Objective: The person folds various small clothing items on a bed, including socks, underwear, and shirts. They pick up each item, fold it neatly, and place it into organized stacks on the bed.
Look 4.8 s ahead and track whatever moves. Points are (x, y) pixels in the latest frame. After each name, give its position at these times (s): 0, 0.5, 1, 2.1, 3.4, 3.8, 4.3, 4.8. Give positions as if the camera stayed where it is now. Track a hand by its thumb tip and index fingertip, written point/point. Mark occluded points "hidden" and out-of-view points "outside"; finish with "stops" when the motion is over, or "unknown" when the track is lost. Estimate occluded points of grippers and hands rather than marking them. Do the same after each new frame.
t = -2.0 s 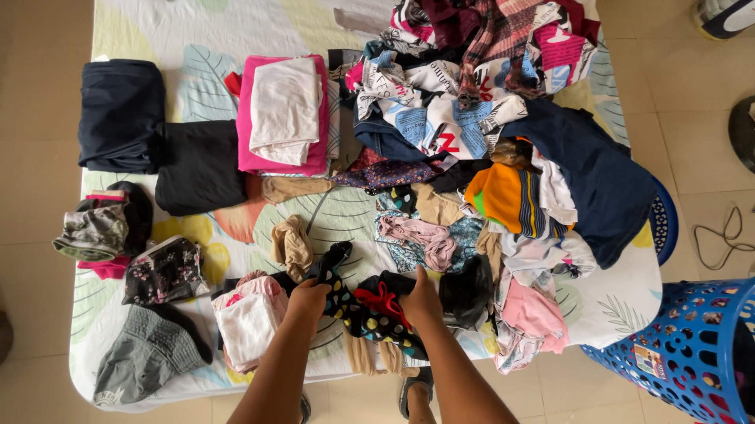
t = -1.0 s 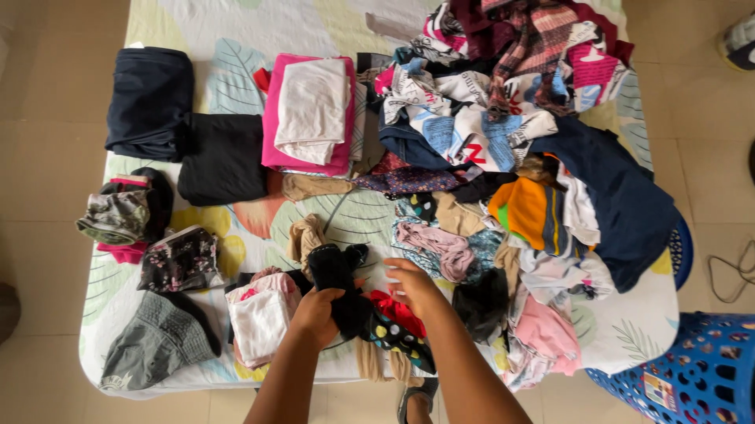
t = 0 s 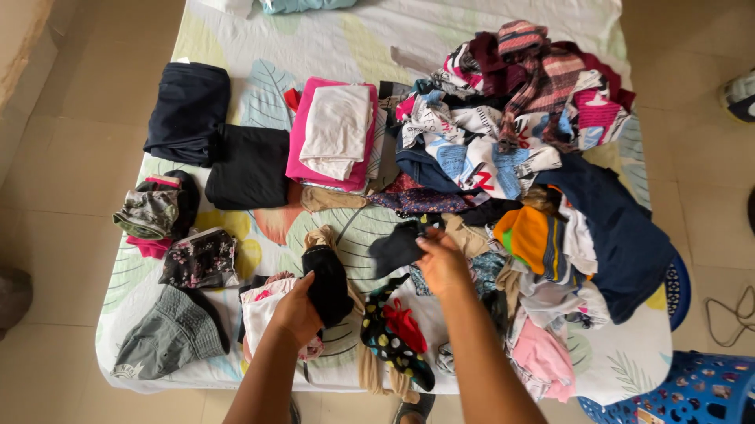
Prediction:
black ankle sock: (327, 285) (376, 255) (427, 247) (396, 263) (154, 190) (169, 197) (158, 216) (158, 216)
dark navy sock: (396, 249) (456, 289) (442, 243) (407, 271) hidden hidden hidden hidden
left hand: (311, 274)/(332, 274) (367, 267)/(379, 247) (412, 232)/(429, 220) (389, 247)/(396, 226) (143, 209)/(149, 199) (167, 222)/(171, 208) (144, 197)/(165, 188) (327, 238)/(345, 237)
right hand: (421, 243)/(421, 231) (480, 263)/(465, 252) (459, 217)/(443, 220) (413, 273)/(414, 243) (146, 222)/(148, 194) (162, 230)/(163, 202) (176, 237)/(184, 203) (371, 271)/(373, 260)

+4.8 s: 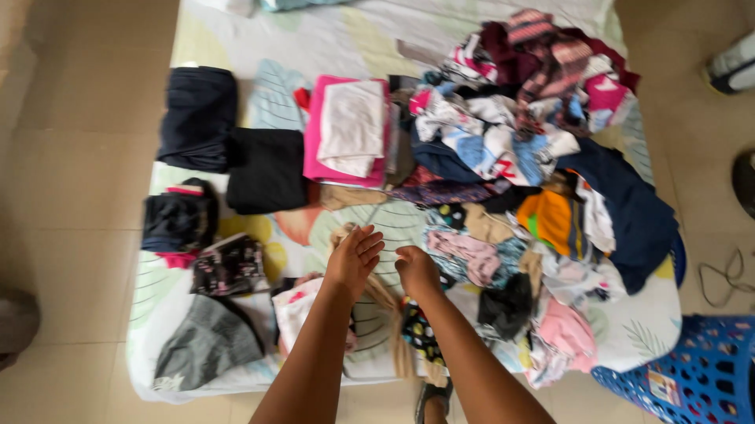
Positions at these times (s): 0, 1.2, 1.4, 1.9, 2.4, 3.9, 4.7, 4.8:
black polka-dot sock: (418, 332) (449, 340) (443, 335) (449, 343) (503, 301) (534, 278) (604, 294) (621, 298)
black polka-dot sock: (451, 216) (475, 286) (473, 286) (498, 304) (531, 283) (529, 277) (582, 285) (594, 290)
left hand: (355, 231)/(371, 229) (473, 298)/(479, 284) (467, 312)/(473, 308) (455, 309)/(449, 295) (508, 282)/(510, 284) (482, 214)/(502, 216) (584, 279)/(581, 218) (637, 310)/(624, 256)
right hand: (397, 262)/(398, 251) (497, 267)/(483, 279) (491, 280)/(482, 270) (514, 291)/(508, 288) (571, 291)/(558, 278) (614, 328)/(572, 288) (641, 275)/(609, 251) (649, 275)/(619, 252)

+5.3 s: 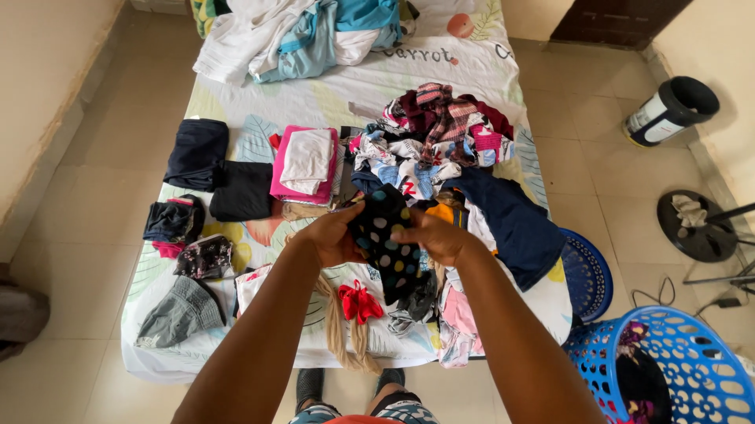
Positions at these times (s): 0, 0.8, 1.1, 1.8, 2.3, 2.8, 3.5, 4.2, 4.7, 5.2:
black polka-dot sock: (385, 239) (308, 248) (226, 228) (170, 215) (156, 211) (160, 229) stops
black polka-dot sock: (392, 247) (308, 252) (221, 229) (162, 213) hidden hidden hidden hidden hidden hidden
beige stockings: (335, 324) (335, 324) (335, 324) (335, 324) (335, 324) (302, 250) (333, 301) (394, 283) stops
red thong: (359, 303) (359, 303) (359, 303) (359, 303) (359, 303) (359, 303) (359, 303) (363, 313) (333, 314) (313, 291)
left hand: (361, 202)/(381, 218) (295, 246)/(293, 232) (201, 227)/(201, 215) (144, 226)/(145, 214) (118, 215)/(132, 215) (178, 236)/(189, 234) (318, 299)/(323, 300) (352, 309)/(358, 311) (314, 292)/(330, 300) (283, 295)/(290, 294)
right hand: (396, 237)/(386, 219) (316, 238)/(315, 234) (230, 227)/(231, 220) (166, 218)/(179, 195) (131, 226)/(132, 202) (281, 253)/(284, 252) (360, 318)/(360, 316) (380, 314)/(386, 294) (342, 292)/(335, 299) (307, 282)/(306, 281)

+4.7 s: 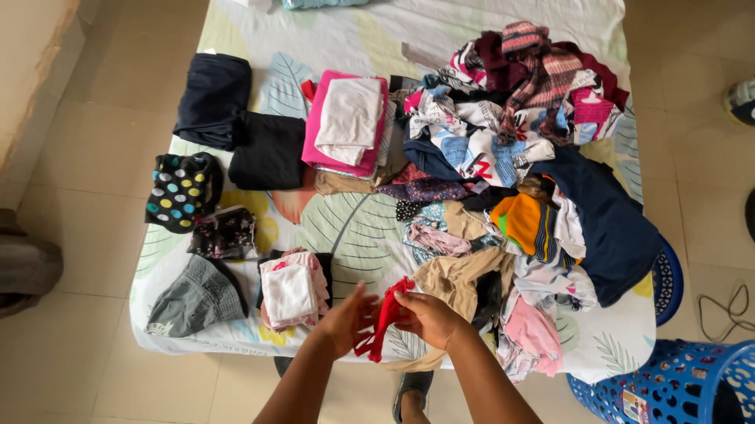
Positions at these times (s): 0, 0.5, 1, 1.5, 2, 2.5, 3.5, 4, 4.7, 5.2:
red thong: (387, 318) (357, 280) (338, 292) (370, 279) (374, 291) (384, 281) (379, 285) (381, 309) (374, 288) (373, 290)
left hand: (364, 288)/(381, 296) (323, 284)/(330, 281) (327, 285)/(333, 283) (335, 262)/(342, 264) (363, 265)/(368, 260) (326, 253)/(339, 259) (323, 262)/(325, 275) (338, 316)/(336, 320) (355, 293)/(356, 302) (364, 294)/(366, 299)
right hand: (401, 294)/(390, 300) (354, 272)/(351, 269) (395, 271)/(387, 276) (430, 291)/(425, 295) (423, 274)/(420, 273) (441, 285)/(444, 287) (449, 293)/(446, 285) (433, 329)/(427, 322) (358, 316)/(358, 307) (379, 295)/(387, 288)

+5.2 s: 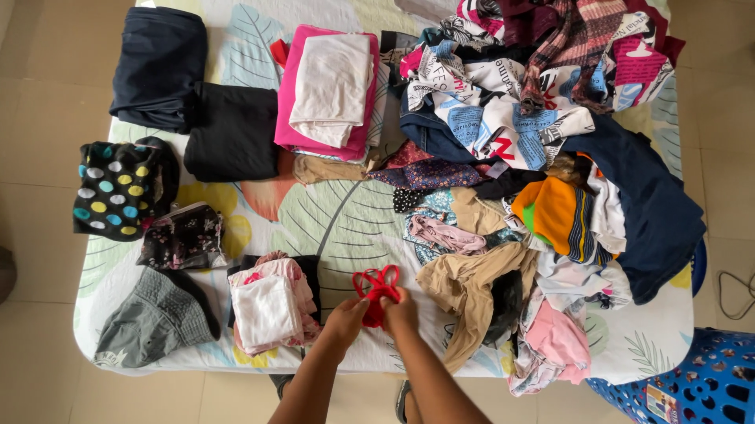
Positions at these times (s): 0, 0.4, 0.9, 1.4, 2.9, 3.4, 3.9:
dusty pink underwear: (446, 236) (446, 236) (494, 299) (521, 281) (545, 350) (536, 301) (525, 272)
left hand: (364, 300)/(368, 304) (359, 295)/(348, 291) (484, 299)/(477, 288) (475, 264)/(465, 267) (501, 366)/(499, 325) (458, 297)/(451, 281) (437, 215)/(437, 197)
right hand: (382, 296)/(391, 287) (444, 261)/(457, 242) (542, 288)/(536, 270) (632, 277)/(617, 264) (663, 381)/(650, 349) (621, 356)/(638, 344) (632, 308)/(634, 286)

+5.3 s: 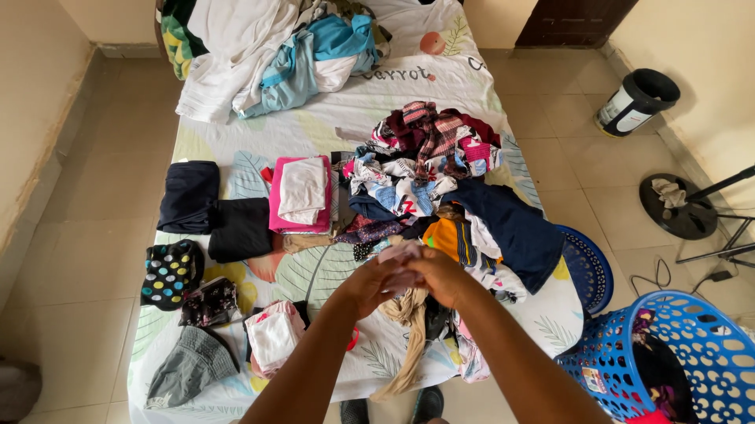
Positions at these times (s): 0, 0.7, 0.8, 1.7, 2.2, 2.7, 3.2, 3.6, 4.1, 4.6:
beige stockings: (409, 324) (409, 324) (409, 324) (386, 328) (391, 330) (515, 323) (534, 281) stops
dusty pink underwear: (400, 265) (334, 324) (335, 322) (343, 342) stops
black underwear: (438, 318) (438, 318) (438, 318) (438, 318) (425, 365) (541, 290) (489, 312) (481, 303) stops
grey underwear: hidden hidden hidden (437, 332) (437, 332) (454, 334) (458, 322) (476, 310) (481, 302) (480, 285)
left hand: (396, 264)/(401, 261) (315, 321)/(311, 318) (330, 323)/(332, 319) (392, 350)/(393, 351) (420, 359)/(417, 364) (440, 350)/(437, 348) (451, 340)/(445, 341) (466, 307)/(474, 299) (474, 290)/(465, 289) (460, 288)/(444, 282)
right hand: (407, 262)/(403, 259) (340, 326)/(337, 325) (336, 327)/(330, 328) (437, 342)/(432, 335) (437, 374)/(432, 360) (546, 295)/(547, 287) (508, 319)/(509, 298) (470, 320)/(468, 297) (506, 278)/(480, 254) (505, 244)/(494, 237)

